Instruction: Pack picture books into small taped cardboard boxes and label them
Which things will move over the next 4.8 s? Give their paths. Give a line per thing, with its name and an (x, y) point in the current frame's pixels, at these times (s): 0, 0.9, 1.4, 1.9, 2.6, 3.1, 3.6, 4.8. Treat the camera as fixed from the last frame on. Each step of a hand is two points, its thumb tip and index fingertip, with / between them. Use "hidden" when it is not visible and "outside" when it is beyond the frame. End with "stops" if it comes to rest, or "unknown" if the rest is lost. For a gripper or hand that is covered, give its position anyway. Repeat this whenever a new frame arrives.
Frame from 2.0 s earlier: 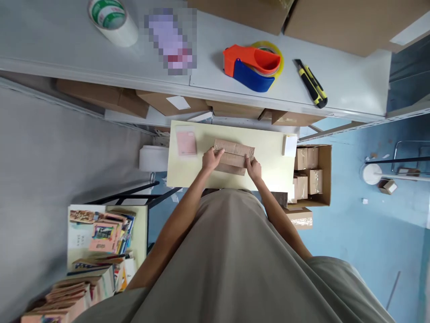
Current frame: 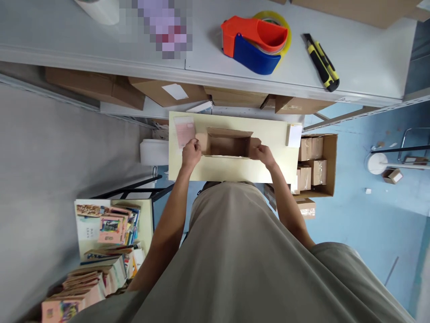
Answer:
small pink book: (185, 132) (184, 134) (185, 135) (185, 136) (231, 141) (233, 147) (230, 146) hidden
left hand: (201, 143)/(201, 143) (184, 146)/(182, 144) unknown
right hand: (248, 145)/(254, 152) (182, 152)/(185, 146) unknown

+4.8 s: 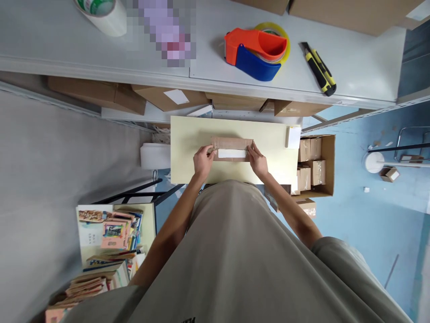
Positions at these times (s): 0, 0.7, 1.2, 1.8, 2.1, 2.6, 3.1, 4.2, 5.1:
orange and blue tape dispenser: (257, 52) (257, 52) (256, 52) (234, 149) (235, 158) (227, 166) (243, 166) (214, 153) (211, 160)
small cardboard box: (232, 150) (218, 150) (218, 150) (218, 150) (218, 150) (218, 150) (218, 150) (218, 150) (227, 148)
left hand: (215, 151)/(214, 148) (219, 115)/(224, 110) (235, 88)/(239, 90) (230, 169)/(228, 164) (205, 175)/(206, 149) (203, 178)/(203, 178) (201, 153)/(203, 156) (215, 148)/(216, 151) (228, 157)/(230, 145)
right hand: (249, 154)/(245, 147) (257, 119)/(260, 95) (245, 69)/(258, 56) (226, 170)/(235, 152) (236, 174)/(237, 164) (235, 181)/(231, 166) (245, 178)/(256, 170) (212, 159)/(227, 159) (207, 165)/(224, 163)

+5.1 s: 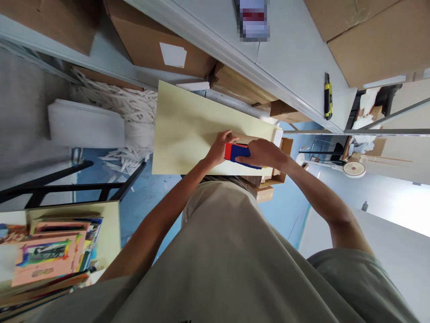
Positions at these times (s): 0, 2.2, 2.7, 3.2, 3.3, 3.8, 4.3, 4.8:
orange and blue tape dispenser: (241, 154) (267, 146) (270, 140) (259, 154) (257, 161) (254, 180) (260, 189) (265, 176)
left hand: (234, 150)/(238, 139) (230, 148)/(224, 140) (233, 145)/(227, 146) (220, 157)/(215, 152) (224, 163)/(218, 157) (253, 195)/(251, 185) (254, 198)/(250, 197) (245, 183)/(241, 183)
right hand: (235, 159)/(249, 159) (264, 149)/(265, 149) (275, 141)/(260, 144) (260, 159)/(253, 157) (257, 166)/(253, 161) (252, 190)/(250, 181) (257, 196)/(253, 186) (264, 185)/(264, 175)

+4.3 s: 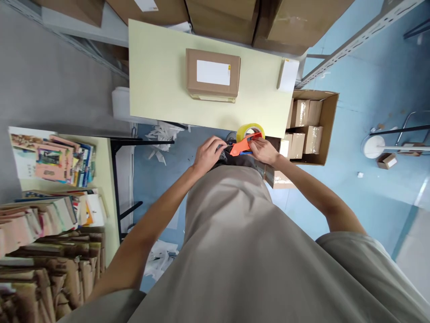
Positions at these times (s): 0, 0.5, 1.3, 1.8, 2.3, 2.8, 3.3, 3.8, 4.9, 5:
orange and blue tape dispenser: (247, 142) (260, 127) (267, 103) (261, 105) (256, 107) (264, 97) (228, 89) (188, 100) (215, 103) (214, 105)
small cardboard box: (213, 75) (213, 75) (213, 75) (206, 71) (210, 67) (207, 68) (194, 67) (163, 56) (175, 65) (174, 63)
left hand: (225, 145)/(225, 147) (216, 126)/(215, 130) (214, 100)/(214, 101) (213, 93)/(208, 92) (218, 78)/(205, 78) (215, 83)/(199, 83) (193, 81)/(186, 75) (191, 57)/(163, 35) (205, 90)/(208, 78) (205, 91)/(208, 81)
right hand: (244, 154)/(245, 145) (257, 138)/(263, 130) (262, 110)/(271, 102) (258, 108)/(263, 103) (256, 110)/(256, 104) (265, 99)/(264, 91) (236, 83)/(229, 85) (180, 99)/(179, 101) (213, 108)/(213, 104) (215, 112)/(215, 107)

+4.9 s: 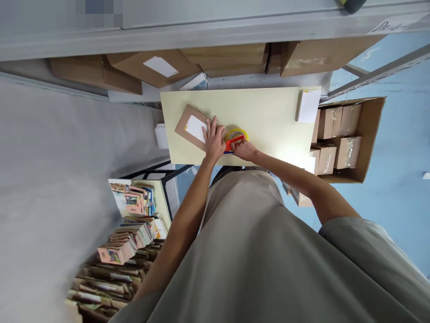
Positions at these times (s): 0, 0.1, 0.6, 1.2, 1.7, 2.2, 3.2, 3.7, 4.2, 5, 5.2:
orange and blue tape dispenser: (235, 140) (234, 142) (250, 117) (245, 110) outside outside outside stops
small cardboard box: (199, 129) (198, 128) (207, 129) (203, 133) (203, 133) (203, 133) (216, 131) (241, 133) (246, 125) stops
left hand: (226, 140)/(227, 128) (226, 142)/(227, 131) (230, 144)/(232, 135) (242, 138)/(233, 118) (234, 33)/outside (227, 20)/outside (202, 105)/(201, 118) (230, 137)/(230, 134) (234, 143)/(226, 132) (257, 123)/(258, 105) (272, 126)/(276, 108)
right hand: (233, 152)/(233, 145) (236, 155)/(235, 147) (249, 128)/(250, 118) (242, 116)/(253, 116) outside outside (250, 132)/(234, 137) (261, 127)/(261, 132) (262, 140)/(264, 122) (290, 114)/(300, 87) (293, 110)/(302, 88)

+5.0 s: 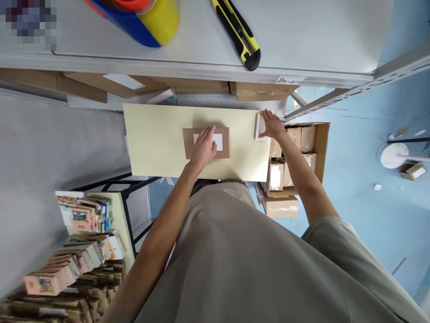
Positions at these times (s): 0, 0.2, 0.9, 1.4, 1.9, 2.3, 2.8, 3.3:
white label sheet: (261, 127) (261, 127) (264, 127) (263, 148) (263, 149) (256, 173) (231, 158) (177, 166)
left hand: (215, 142)/(217, 126) (229, 145)/(233, 130) (248, 146)/(254, 133) (248, 151)/(256, 137) (250, 151)/(255, 136) (260, 152)/(261, 153) (209, 171)/(212, 170) (161, 177)/(168, 176)
right hand: (251, 134)/(261, 110) (253, 131)/(261, 112) (266, 118)/(262, 115) (265, 158)/(260, 161) (265, 163)/(260, 163) (260, 165)/(260, 166) (239, 140)/(243, 138) (184, 147)/(197, 143)

